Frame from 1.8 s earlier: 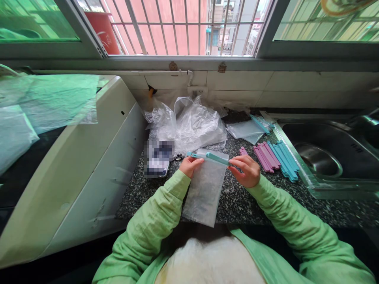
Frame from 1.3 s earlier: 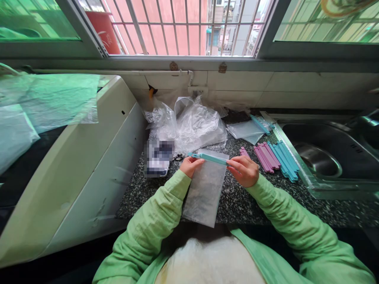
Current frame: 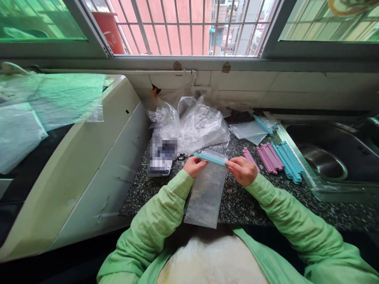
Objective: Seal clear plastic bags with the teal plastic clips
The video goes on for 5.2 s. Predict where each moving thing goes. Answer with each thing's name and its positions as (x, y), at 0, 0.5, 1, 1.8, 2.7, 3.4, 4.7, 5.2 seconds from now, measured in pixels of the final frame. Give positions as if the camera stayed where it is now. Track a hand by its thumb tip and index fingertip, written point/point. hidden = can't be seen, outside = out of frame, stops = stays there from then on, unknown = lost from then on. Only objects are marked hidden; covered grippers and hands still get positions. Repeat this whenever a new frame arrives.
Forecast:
teal plastic sealing clip: (211, 159) (212, 159) (215, 164) (215, 164) (216, 164) (221, 159) (227, 151) (230, 148)
small clear plastic bag: (206, 190) (205, 191) (206, 193) (208, 193) (209, 193) (212, 186) (217, 179) (220, 175)
left hand: (211, 162)/(207, 163) (211, 156)/(199, 166) (211, 159)/(201, 168) (210, 159)/(207, 162) (211, 159)/(208, 163) (216, 167)/(210, 170) (220, 171)/(211, 174) (219, 172)/(207, 176)
right hand: (228, 166)/(225, 164) (228, 167)/(224, 164) (222, 165)/(220, 161) (221, 168)/(222, 167) (221, 167)/(223, 166) (225, 162)/(228, 163) (231, 154)/(233, 156) (235, 152)/(237, 153)

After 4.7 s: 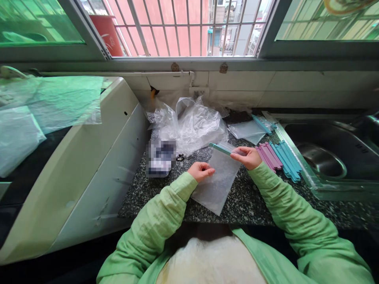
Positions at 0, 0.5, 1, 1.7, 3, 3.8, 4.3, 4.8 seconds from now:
teal plastic sealing clip: (225, 151) (228, 148) (232, 145) (238, 141) (250, 139) (262, 128) (267, 124) (266, 125)
small clear plastic bag: (216, 179) (219, 175) (222, 170) (225, 164) (227, 153) (255, 118) (251, 127) (247, 128)
left hand: (218, 171)/(210, 175) (218, 173)/(205, 176) (219, 174)/(208, 177) (218, 174)/(207, 179) (217, 170)/(210, 172) (231, 125)/(231, 129) (232, 131)/(231, 130) (232, 126)/(230, 126)
right hand: (230, 154)/(231, 156) (234, 152)/(235, 153) (237, 149)/(238, 150) (243, 145)/(245, 146) (249, 144)/(252, 146) unknown

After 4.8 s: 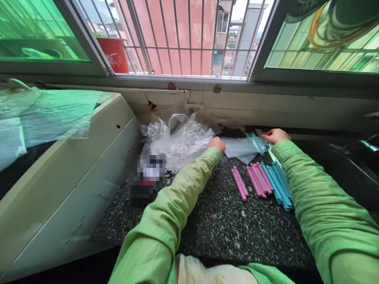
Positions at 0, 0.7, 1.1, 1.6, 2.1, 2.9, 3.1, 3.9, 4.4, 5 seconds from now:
large clear zip bag: hidden hidden (185, 126) (200, 117) (220, 104) (220, 182) (215, 198) (193, 213) (195, 212) (195, 209)
left hand: (224, 144)/(223, 144) (173, 123)/(168, 125) (172, 119)/(172, 121) (193, 117)/(191, 124) unknown
right hand: (260, 136)/(265, 139) (189, 115)/(190, 114) (186, 111)/(187, 113) (198, 94)/(200, 96) (232, 83)/(233, 86) (257, 158)/(250, 159) (245, 171)/(238, 173) (226, 184)/(219, 186) (234, 184)/(230, 184) (233, 180)/(231, 180)

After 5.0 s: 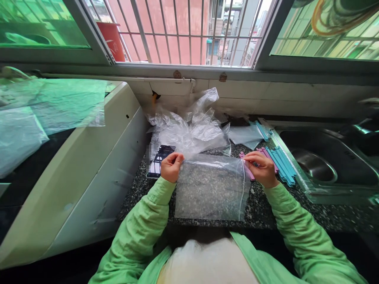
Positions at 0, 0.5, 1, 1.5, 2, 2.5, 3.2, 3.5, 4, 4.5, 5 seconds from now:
large clear zip bag: (211, 188) (213, 187) (213, 189) (214, 190) (213, 193) (216, 191) (223, 175) (225, 168) (226, 166) (225, 170) (226, 170)
left hand: (182, 155)/(183, 160) (185, 156)/(185, 160) (187, 157)/(186, 161) (188, 158)/(188, 163) (192, 158)/(191, 163) (194, 160)/(195, 162) (204, 167)/(202, 174) (205, 171)/(201, 178) (205, 170)/(200, 179) (209, 169)/(204, 177) (205, 169)/(200, 179)
right hand: (244, 161)/(242, 161) (246, 159)/(245, 158) (243, 162)/(245, 166) (239, 161)/(238, 161) (228, 158)/(228, 157) (203, 156)/(204, 158) (216, 140)/(220, 141) (223, 133)/(226, 135) (227, 132)/(229, 134) (225, 174)/(225, 169) (236, 190)/(235, 192)

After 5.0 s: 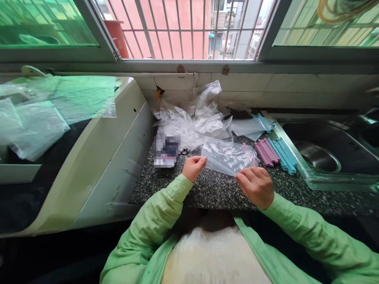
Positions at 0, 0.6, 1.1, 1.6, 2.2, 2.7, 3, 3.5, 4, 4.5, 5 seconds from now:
large clear zip bag: (229, 158) (231, 157) (236, 170) (230, 180) (228, 180) (229, 184) (231, 181) (229, 174) (222, 179) (222, 180) (219, 183)
left hand: (208, 156)/(204, 166) (222, 161)/(219, 161) (220, 161)/(215, 167) (208, 158)/(206, 165) (205, 161)/(202, 166) (207, 161)/(205, 164) (210, 163)/(206, 167) (212, 163)/(208, 168) (210, 163)/(206, 166) (210, 164)/(205, 169) (207, 159)/(204, 164)
right hand: (238, 176)/(237, 177) (248, 160)/(249, 161) (273, 163)/(275, 165) (245, 149)/(250, 153) (234, 144)/(239, 148) (231, 147)/(235, 150) (229, 144)/(233, 148) (220, 139)/(224, 141) (212, 144)/(216, 145) (209, 145)/(212, 147) (204, 150)/(207, 150)

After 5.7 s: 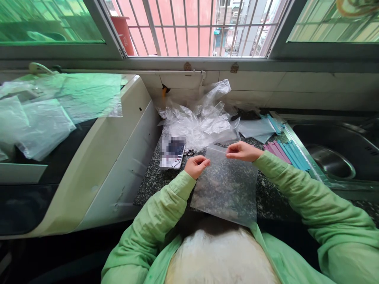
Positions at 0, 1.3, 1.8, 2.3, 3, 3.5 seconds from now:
left hand: (212, 160)/(210, 165) (207, 154)/(206, 159) (207, 154)/(205, 158) (207, 154)/(206, 158) (211, 158)/(205, 161) (212, 161)/(209, 161)

